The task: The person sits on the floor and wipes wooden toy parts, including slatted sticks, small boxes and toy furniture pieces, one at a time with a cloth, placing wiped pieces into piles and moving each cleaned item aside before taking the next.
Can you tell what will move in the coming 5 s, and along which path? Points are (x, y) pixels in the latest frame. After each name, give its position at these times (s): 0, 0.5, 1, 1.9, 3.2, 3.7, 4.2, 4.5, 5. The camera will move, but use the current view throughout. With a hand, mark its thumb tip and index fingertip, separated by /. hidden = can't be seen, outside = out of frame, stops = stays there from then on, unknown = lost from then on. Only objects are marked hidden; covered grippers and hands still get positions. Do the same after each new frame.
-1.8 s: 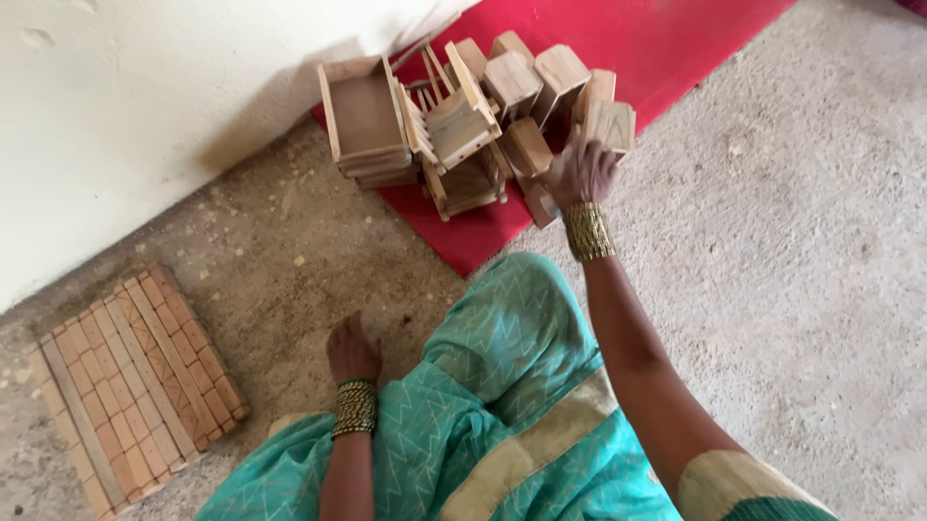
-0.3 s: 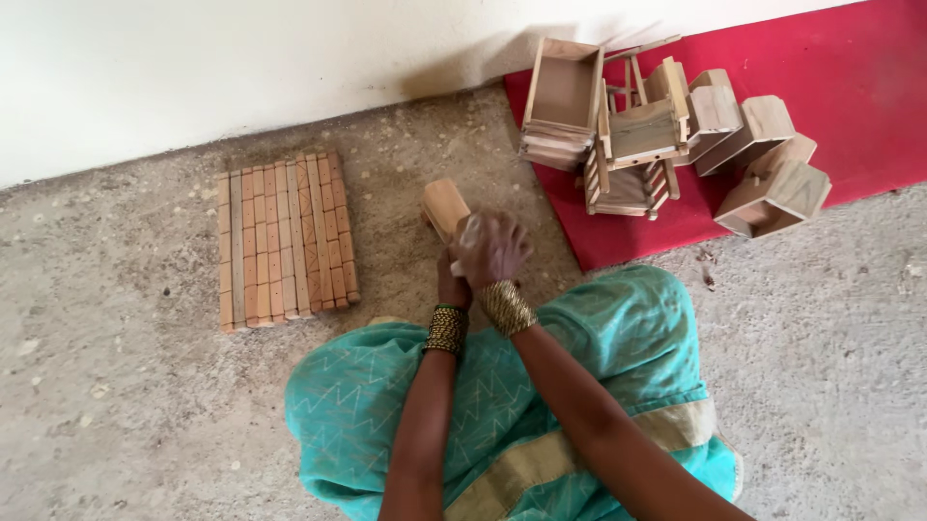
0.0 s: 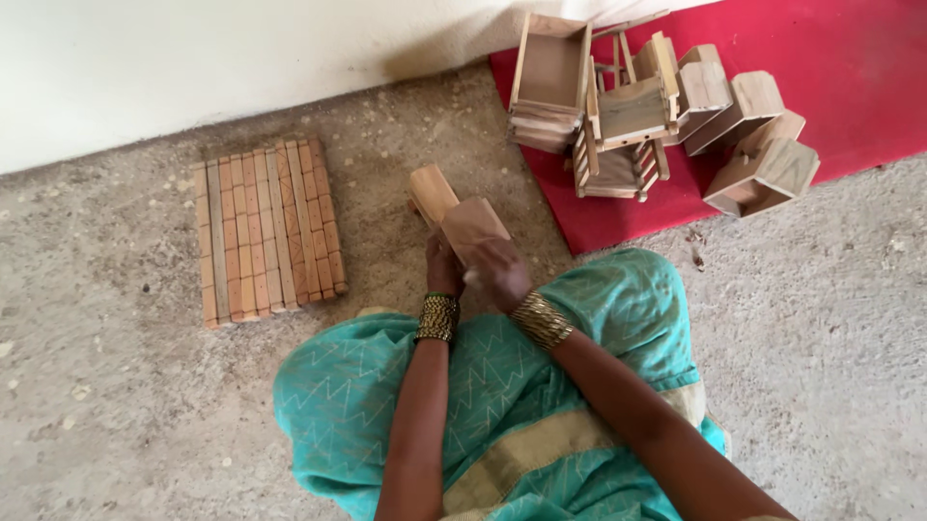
wooden toy truck: (458, 220) (452, 214) (452, 211) (451, 206) (431, 234) (468, 225) (475, 238) (483, 245) (497, 259)
small white wiping cloth: (472, 275) (449, 246) (472, 207) (504, 246) (478, 249) (509, 254) (501, 175) (477, 178) (521, 210)
left hand: (458, 221)/(446, 204) (476, 238)/(458, 203) (490, 247)/(468, 203) (489, 200)/(465, 167) (403, 220)/(404, 233) (491, 225)/(469, 235) (467, 249)/(461, 245) (490, 259)/(480, 260) (480, 264)/(473, 249)
right hand: (468, 247)/(467, 223) (441, 245)/(435, 200) (467, 203)/(467, 184) (484, 205)/(472, 197) (475, 214)/(475, 218) (500, 235)/(504, 240) (512, 145)/(515, 136) (457, 202)/(478, 146) (523, 250)/(494, 194)

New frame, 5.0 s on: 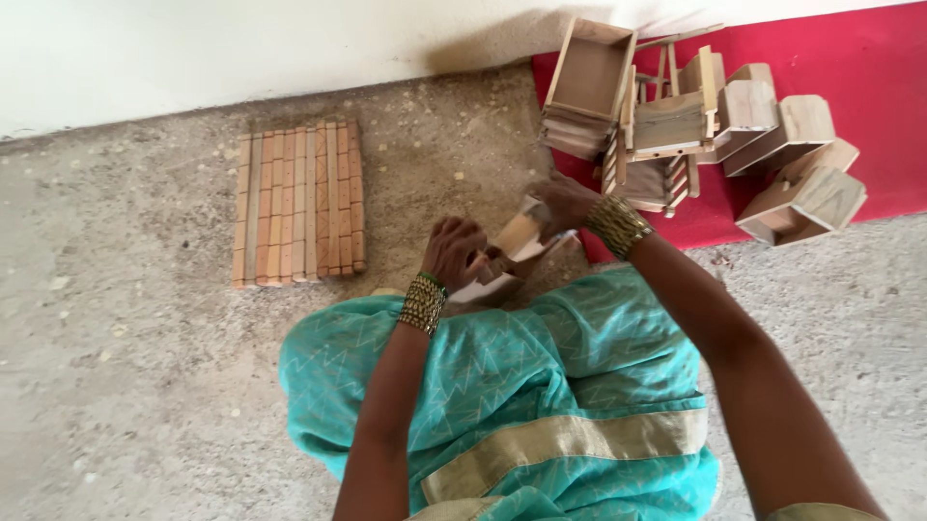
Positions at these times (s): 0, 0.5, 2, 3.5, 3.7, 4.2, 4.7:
wooden toy truck: (507, 256) (477, 258) (461, 252) (467, 215) (394, 182) (294, 173) (286, 174)
small white wiping cloth: (537, 211) (506, 223) (482, 225) (559, 250) (554, 249) (558, 252) (644, 204)
left hand: (489, 259)/(485, 244) (439, 205)/(411, 195) (464, 239)/(399, 191) (453, 185)/(401, 149) (328, 138)/(308, 156) (277, 155)/(181, 165) (290, 155)/(201, 115)
right hand: (534, 250)/(513, 192) (500, 254)/(510, 209) (450, 190)/(456, 177) (552, 225)/(555, 225) (549, 228)/(553, 227) (552, 219)/(558, 219) (669, 176)/(674, 181)

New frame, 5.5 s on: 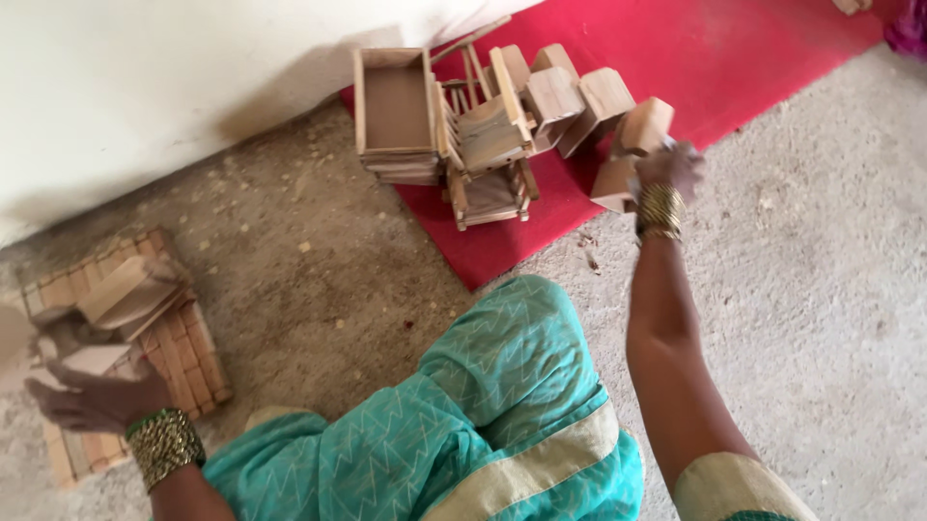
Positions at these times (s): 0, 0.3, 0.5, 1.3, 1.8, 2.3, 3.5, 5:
wooden toy truck: (90, 321) (76, 322) stops
wooden toy truck: (636, 156) (677, 169) (611, 157) (303, 290) (302, 277) (314, 281) (326, 287) (343, 313)
small white wiping cloth: (669, 148) (713, 210) (673, 225) (305, 314) (358, 318) (379, 309) (410, 277) (314, 297)
left hand: (133, 336)/(17, 347) (133, 321)/(16, 345) (164, 297)/(51, 320) (265, 308)/(281, 270) (333, 290)/(292, 265) (348, 277)/(317, 272) (331, 338)/(313, 311) (369, 337)/(366, 329)
right hand: (641, 157)/(693, 139) (696, 192)/(732, 185) (646, 223)/(672, 198) (307, 334)/(293, 285) (314, 288)/(304, 262) (356, 289)/(350, 276) (412, 244)/(400, 241) (294, 297)/(269, 286)

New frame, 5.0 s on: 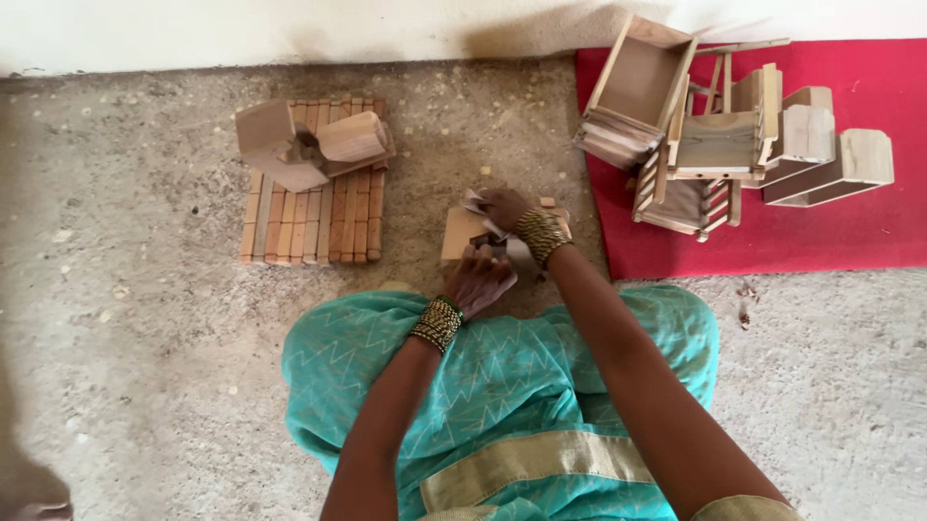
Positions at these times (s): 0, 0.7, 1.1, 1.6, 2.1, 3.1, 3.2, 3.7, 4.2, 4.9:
wooden toy truck: (497, 243) (525, 225) (500, 215) (482, 215) (335, 218) (327, 205) (327, 206) (323, 208) stops
wooden toy truck: (798, 139) (798, 139) (798, 139) (798, 139) (798, 139) (800, 126) (805, 124) (789, 197) (861, 302) (525, 215)
small white wiping cloth: (485, 217) (576, 191) (498, 208) (561, 219) (582, 215) (785, 175) (784, 169) (771, 231) (842, 329) (551, 263)
left hand: (513, 274)/(514, 265) (504, 260)/(508, 248) (482, 252)/(463, 236) (464, 236)/(441, 229) (354, 176)/(317, 189) (317, 144)/(294, 155) (315, 145)/(297, 160) (313, 149)/(291, 156) (310, 144)/(278, 164) (479, 220)/(474, 196)
right hand: (471, 209)/(455, 190) (573, 195)/(584, 160) (500, 236)/(503, 192) (580, 232)/(576, 207) (594, 221)/(595, 199) (831, 141)/(809, 147) (830, 122)/(816, 125) (810, 206)/(812, 208) (873, 309)/(888, 311) (564, 225)/(554, 218)

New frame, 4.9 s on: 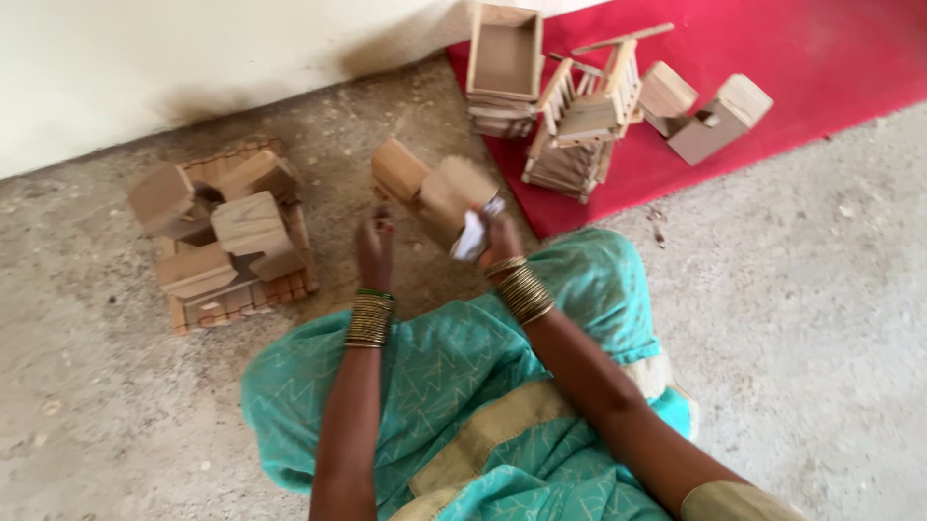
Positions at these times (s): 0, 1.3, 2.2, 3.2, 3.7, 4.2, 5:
wooden toy truck: (435, 192) (407, 214) (398, 233) (465, 237) (460, 235) (465, 219) (395, 208)
small white wiping cloth: (475, 232) (437, 176) (446, 249) (472, 223) (501, 200) (519, 192) (456, 231)
left hand: (395, 210)/(387, 193) (437, 217)/(426, 202) (384, 233)/(340, 260) (467, 259)/(471, 228) (460, 259)/(467, 224) (471, 275)/(459, 218) (409, 211)/(374, 196)
right hand: (475, 194)/(464, 191) (425, 176)/(427, 177) (432, 235)/(424, 223) (472, 247)/(459, 222) (502, 217)/(499, 191) (509, 203)/(525, 172) (438, 230)/(442, 220)

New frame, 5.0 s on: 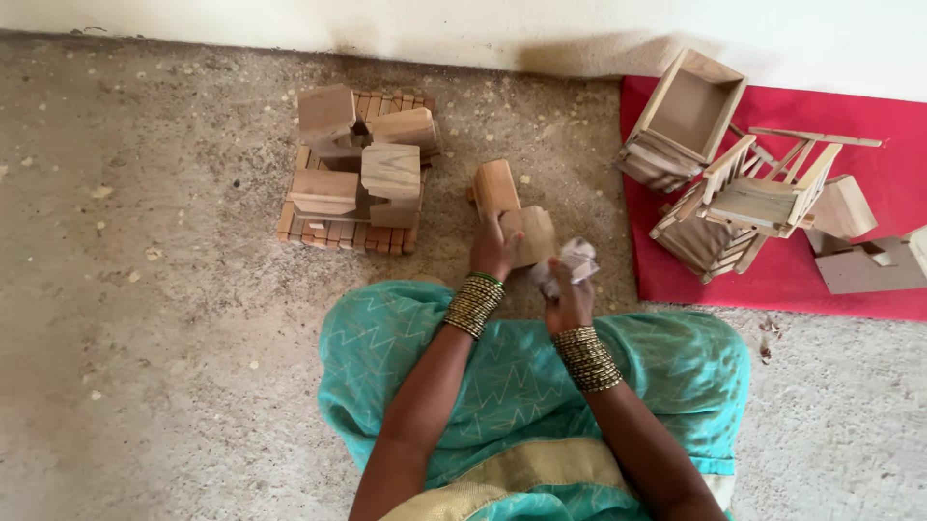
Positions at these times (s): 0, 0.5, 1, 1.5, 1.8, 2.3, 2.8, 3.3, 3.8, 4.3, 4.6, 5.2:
wooden toy truck: (511, 214) (530, 197) (424, 64) (400, 72) stops
wooden toy truck: (872, 246) (872, 246) (872, 246) (872, 246) (872, 246) (905, 259) (866, 272) (909, 309) (883, 270) (557, 221) (542, 241) (527, 236)
small white wiping cloth: (569, 265) (595, 218) (492, 59) (453, 53) (521, 86) (901, 239) outside outside outside (599, 274) (583, 311) (565, 269)
left hand: (528, 225)/(501, 197) (546, 221)/(515, 186) (483, 175)/(448, 159) (475, 177)/(444, 164) (469, 184)/(436, 168) (508, 212)/(471, 188) (494, 237)/(472, 205) (506, 232)/(483, 204) (507, 244)/(492, 210) (516, 252)/(513, 234) (542, 245)/(545, 236) (545, 217)/(570, 215)
right hand: (553, 257)/(559, 248) (583, 196)/(582, 194) (464, 39)/(466, 31) (429, 46)/(433, 45) (516, 88)/(517, 71) (876, 232)/(890, 220) outside outside outside (609, 236)/(608, 245) (565, 281)/(563, 284) (554, 261)/(572, 223)

